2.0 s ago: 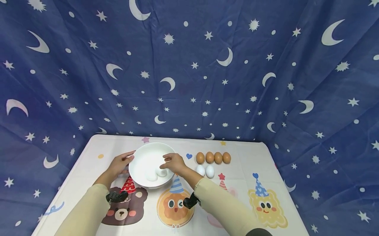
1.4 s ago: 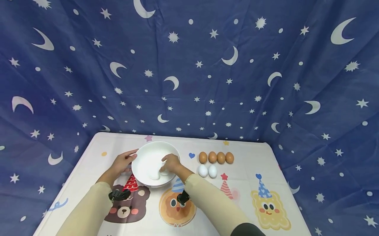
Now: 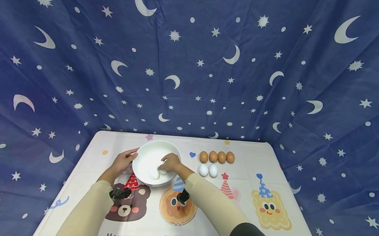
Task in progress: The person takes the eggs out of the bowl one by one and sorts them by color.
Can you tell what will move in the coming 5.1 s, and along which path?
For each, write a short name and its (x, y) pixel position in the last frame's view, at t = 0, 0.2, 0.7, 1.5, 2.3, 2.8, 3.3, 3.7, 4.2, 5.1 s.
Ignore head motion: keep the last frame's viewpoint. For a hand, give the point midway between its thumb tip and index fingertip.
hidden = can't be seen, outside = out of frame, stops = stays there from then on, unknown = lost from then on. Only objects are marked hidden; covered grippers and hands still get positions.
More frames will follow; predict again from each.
white egg: (163, 170) (162, 168) (159, 164) (162, 162) (183, 166) (201, 165) (216, 165) (222, 167) (224, 171) (223, 172)
right hand: (160, 165) (159, 164) (158, 160) (160, 159) (181, 162) (199, 162) (216, 161) (222, 164) (223, 168) (223, 167)

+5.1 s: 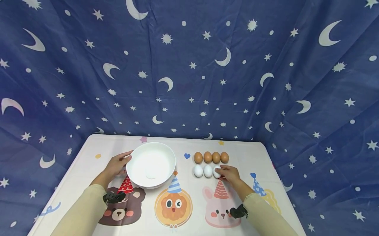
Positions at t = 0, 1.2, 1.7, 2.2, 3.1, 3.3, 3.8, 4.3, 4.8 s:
white egg: (151, 174) (151, 174) (151, 174) (151, 174) (151, 174) (150, 173) (149, 167) (150, 167) (159, 167)
right hand: (218, 167) (163, 156) (151, 165) (148, 170) (147, 171) (147, 169) (147, 163) (148, 164) (158, 164)

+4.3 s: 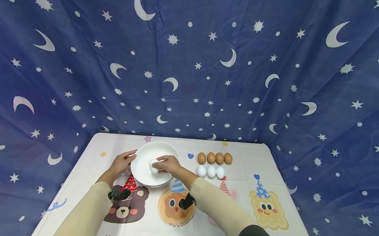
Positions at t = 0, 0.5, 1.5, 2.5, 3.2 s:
white egg: (155, 166) (163, 166) (204, 163) (232, 170) (231, 173)
right hand: (153, 163) (162, 163) (205, 159) (232, 167) (231, 169)

